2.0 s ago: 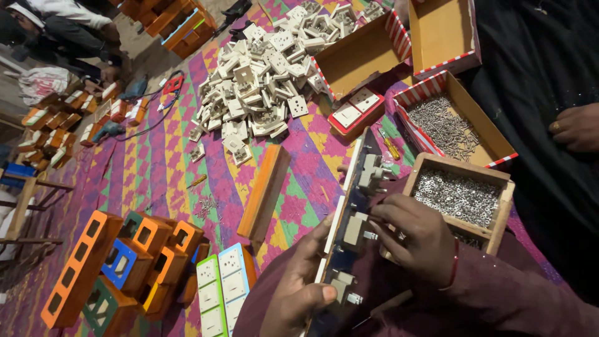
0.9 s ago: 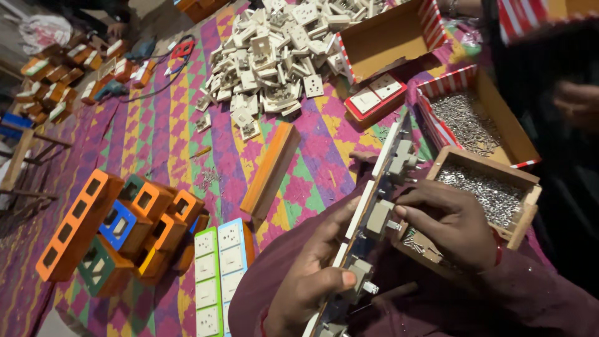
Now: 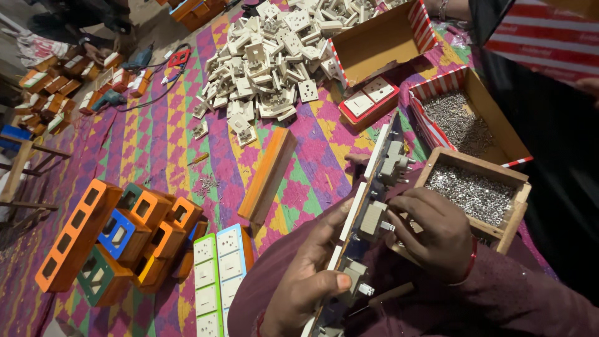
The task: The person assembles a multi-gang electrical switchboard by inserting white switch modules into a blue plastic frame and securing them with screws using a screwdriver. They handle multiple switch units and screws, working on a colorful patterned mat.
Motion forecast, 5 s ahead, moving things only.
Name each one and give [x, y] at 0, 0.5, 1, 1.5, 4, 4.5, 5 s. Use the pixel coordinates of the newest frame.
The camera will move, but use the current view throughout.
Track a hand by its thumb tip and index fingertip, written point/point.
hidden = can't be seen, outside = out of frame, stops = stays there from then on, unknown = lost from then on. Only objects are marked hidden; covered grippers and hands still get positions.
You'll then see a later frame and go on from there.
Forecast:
blue switchboard panel with white modules: [356, 229] [351, 229] [343, 250] [336, 217] hidden [314, 238] [311, 243]
orange four-hole switch box: [77, 235] [77, 235] [77, 235] [77, 235] [14, 275] [152, 133] [419, 61]
left hand: [343, 278]/[358, 203] [335, 280]/[353, 206] [362, 270]/[340, 213] [371, 245]/[344, 208] unknown
right hand: [389, 215]/[391, 202] [406, 207]/[401, 195] [355, 229]/[346, 209] [225, 242]/[206, 222] [93, 251]/[47, 224] [247, 140]/[222, 84] [465, 84]/[496, 44]

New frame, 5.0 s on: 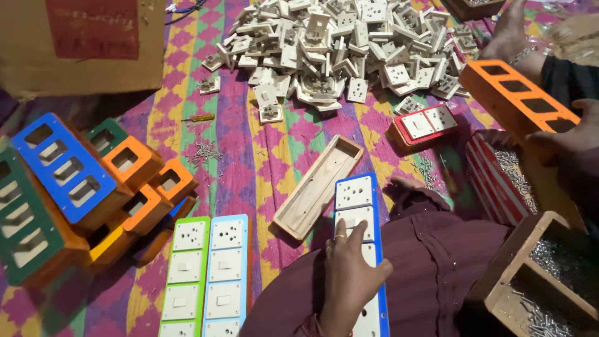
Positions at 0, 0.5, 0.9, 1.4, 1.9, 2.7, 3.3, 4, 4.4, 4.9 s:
blue switchboard panel with white modules: [360, 257] [361, 249] [361, 253] [366, 257] [394, 262] [500, 280] [523, 275] [564, 274] [527, 269] [533, 273]
orange four-hole switch box: [522, 103] [534, 121] [539, 136] [531, 128] [548, 129] stops
left hand: [384, 262]/[361, 220] [385, 260]/[360, 218] [384, 262]/[359, 220] [391, 262]/[368, 218] [412, 280]/[395, 226] [518, 313]/[498, 233] [551, 304]/[511, 222] outside/[534, 223] [569, 314]/[507, 220] [572, 315]/[514, 222]
right hand: [530, 137]/[572, 110] [537, 171]/[556, 148] [556, 188]/[578, 151] [530, 199]/[534, 169] [545, 278]/[532, 265] [510, 256]/[516, 249] [527, 252]/[517, 244] [518, 239]/[508, 228] [503, 232]/[492, 221] [514, 240]/[514, 228]

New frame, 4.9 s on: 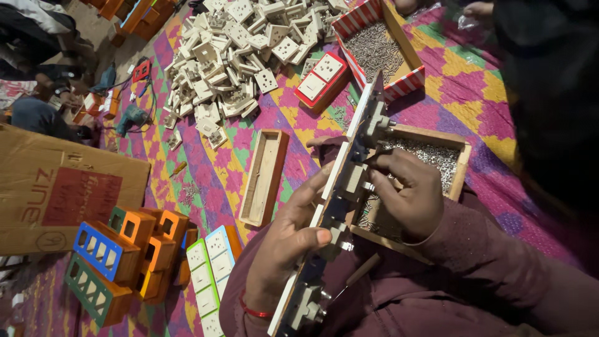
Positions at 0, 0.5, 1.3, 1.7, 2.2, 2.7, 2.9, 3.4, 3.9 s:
blue switchboard panel with white modules: [330, 208] [329, 207] [332, 209] [325, 220] [236, 271] [180, 312] [190, 292] [224, 229] [224, 221]
wooden two-compartment screw tray: [409, 194] [409, 194] [409, 194] [409, 194] [455, 184] [451, 192] [455, 208] [479, 166] [479, 166]
red two-module switch box: [322, 81] [322, 81] [322, 81] [322, 81] [322, 81] [322, 81] [322, 81] [322, 81] [329, 91]
left hand: [326, 234]/[338, 168] [322, 233]/[335, 168] [327, 236]/[337, 170] [321, 244]/[330, 181] [242, 270]/[226, 229] [183, 309]/[166, 258] [195, 294]/[180, 244] [227, 230]/[213, 198] [231, 226]/[216, 206]
right hand: [375, 173]/[373, 163] [378, 182]/[373, 169] [381, 187]/[375, 168] [434, 180]/[426, 162] [490, 216]/[516, 166] [487, 223]/[526, 169] [497, 198]/[518, 150] [443, 99]/[436, 82] [369, 97]/[349, 74]

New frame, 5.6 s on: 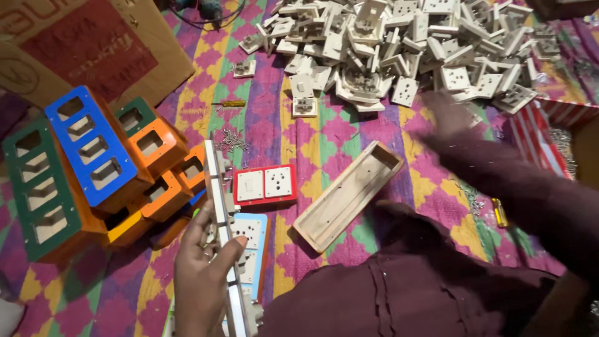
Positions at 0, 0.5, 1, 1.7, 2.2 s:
blue switchboard panel with white modules: [226, 243] [239, 258] [242, 256] [241, 248] [243, 237]
long open wooden box with orange sides: [348, 197] [348, 197] [348, 197] [358, 187] [382, 149]
left hand: [241, 241]/[216, 204] [248, 247]/[224, 210] [250, 244]/[225, 208] [252, 242]/[227, 207] [252, 234]/[230, 199]
right hand: [411, 140]/[426, 111] [560, 215]/[577, 217] unknown

